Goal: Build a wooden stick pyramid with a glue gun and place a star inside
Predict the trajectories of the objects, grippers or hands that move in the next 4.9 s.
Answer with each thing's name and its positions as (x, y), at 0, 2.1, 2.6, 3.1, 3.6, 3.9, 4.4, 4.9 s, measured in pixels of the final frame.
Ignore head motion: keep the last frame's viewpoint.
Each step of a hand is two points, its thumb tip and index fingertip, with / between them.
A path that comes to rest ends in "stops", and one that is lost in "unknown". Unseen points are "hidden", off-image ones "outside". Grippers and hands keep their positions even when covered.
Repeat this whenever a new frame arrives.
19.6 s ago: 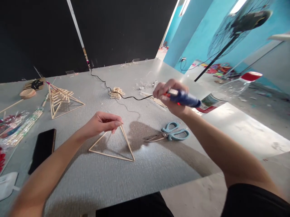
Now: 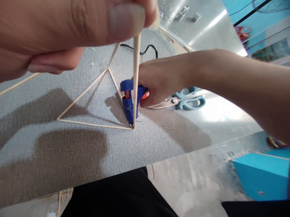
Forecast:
blue hot glue gun: (131, 99) (141, 86) stops
wooden stick pyramid frame: hidden (138, 97) (122, 95) (112, 95) (129, 93) (126, 94) (119, 96) (112, 100)
right hand: (137, 102)/(142, 92) (158, 115)/(154, 120) (146, 122)/(147, 127) (145, 124)/(144, 130) (143, 125)/(142, 131) (143, 125)/(141, 132) (141, 129)/(138, 133) (139, 131)/(136, 132)

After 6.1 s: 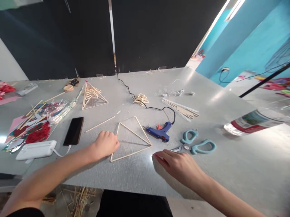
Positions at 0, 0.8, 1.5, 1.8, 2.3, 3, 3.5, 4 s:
wooden stick pyramid frame: (129, 137) (125, 148) (117, 139) (119, 137) (121, 136) stops
single wooden stick: (100, 125) (100, 125) (100, 125) (100, 125) (100, 125) (100, 125) (106, 117) (132, 117)
left hand: (116, 140)/(112, 142) (106, 146)/(112, 142) (110, 154)/(112, 158) (116, 155)/(117, 156) (136, 168)/(140, 158) (111, 122)/(110, 127) (108, 120)/(104, 118) (116, 118)/(117, 126)

